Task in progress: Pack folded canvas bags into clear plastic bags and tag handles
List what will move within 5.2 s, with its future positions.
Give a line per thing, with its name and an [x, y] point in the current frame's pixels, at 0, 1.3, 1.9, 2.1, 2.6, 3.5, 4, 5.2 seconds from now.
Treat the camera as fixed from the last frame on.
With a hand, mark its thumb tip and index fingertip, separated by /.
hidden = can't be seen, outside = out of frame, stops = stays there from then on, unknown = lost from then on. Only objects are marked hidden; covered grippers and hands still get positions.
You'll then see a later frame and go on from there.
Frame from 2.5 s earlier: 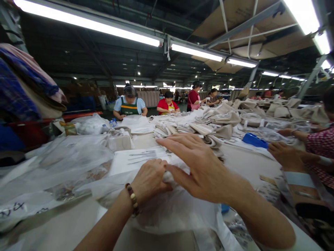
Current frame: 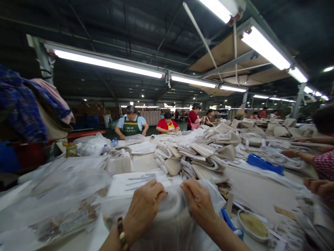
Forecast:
folded canvas bags in clear plastic bag: [167, 220] [160, 233] [161, 232] [163, 230] [160, 247] outside outside outside
left hand: [163, 190]/[162, 198] [157, 192]/[152, 204] [149, 191]/[145, 204] [150, 191]/[145, 204] [154, 193]/[149, 207] [124, 220]/[110, 229] [105, 206]/[83, 220] outside
right hand: [185, 185]/[183, 194] [175, 186]/[174, 195] [207, 172]/[208, 173] [215, 175]/[214, 170] [168, 212]/[164, 183] [136, 226]/[155, 221] [129, 226]/[150, 223] outside/[149, 234]

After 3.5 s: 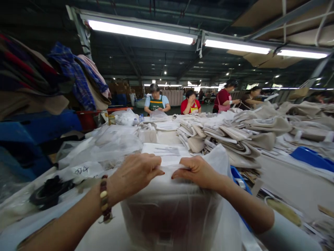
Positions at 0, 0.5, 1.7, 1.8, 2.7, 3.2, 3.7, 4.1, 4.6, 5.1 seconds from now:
folded canvas bags in clear plastic bag: [172, 206] [162, 201] [178, 215] [176, 222] [152, 219] [153, 220] [150, 222] [150, 218] [150, 224] [148, 224]
left hand: [163, 171]/[153, 174] [148, 159]/[135, 164] [173, 196]/[168, 194] [171, 203]/[167, 198] outside/[164, 250] outside outside outside outside outside
right hand: [172, 177]/[188, 179] [167, 176]/[183, 179] [179, 209]/[182, 186] [179, 212]/[182, 190] outside outside outside outside outside [224, 229]/[221, 220]

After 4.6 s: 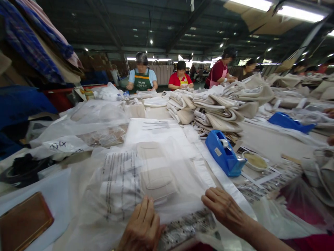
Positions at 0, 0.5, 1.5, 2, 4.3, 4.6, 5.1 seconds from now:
folded canvas bags in clear plastic bag: [141, 181] [138, 181] [141, 180] [141, 175] [135, 174] [140, 174] [132, 177]
strip of clear tape: hidden hidden hidden hidden [240, 171] [202, 187] [154, 187]
left hand: [162, 223]/[157, 219] [150, 224]/[153, 227] [151, 228]/[150, 229] [151, 189]/[149, 196] [148, 188]/[146, 195] [153, 185]/[147, 192] [150, 185]/[148, 191]
right hand: [207, 200]/[206, 208] [208, 176]/[206, 171] [172, 211]/[166, 214] [166, 189]/[171, 195] [245, 173]/[247, 179] [205, 186]/[207, 193] [155, 191]/[160, 187]

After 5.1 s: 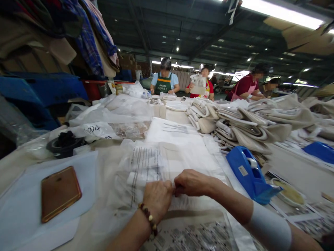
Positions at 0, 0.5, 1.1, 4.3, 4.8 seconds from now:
strip of clear tape: hidden hidden hidden [273, 171] [284, 195]
left hand: [171, 187]/[167, 192] [161, 189]/[162, 193] [161, 188]/[163, 191] unknown
right hand: [176, 195]/[180, 192] [176, 196]/[178, 186] [182, 175]/[187, 174] [265, 170]/[265, 174] [290, 196]/[280, 199]

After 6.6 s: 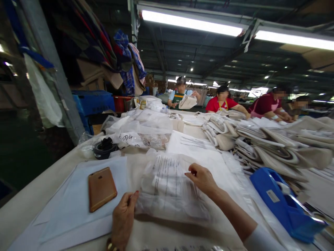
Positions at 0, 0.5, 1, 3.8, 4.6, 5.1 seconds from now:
folded canvas bags in clear plastic bag: [170, 185] [175, 183] [175, 183] [178, 188] [183, 192] [178, 192]
right hand: [187, 174]/[188, 172] [202, 196]/[197, 195] [220, 193]/[216, 185] unknown

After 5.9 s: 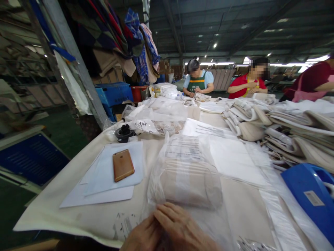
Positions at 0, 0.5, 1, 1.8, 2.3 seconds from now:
left hand: [163, 243]/[170, 224] [149, 211]/[159, 209] [150, 210]/[165, 210] [159, 190]/[158, 191] [160, 181]/[157, 189]
right hand: [161, 233]/[155, 215] [184, 234]/[165, 215] [228, 240]/[208, 223] [225, 205]/[222, 216] [224, 199]/[222, 210]

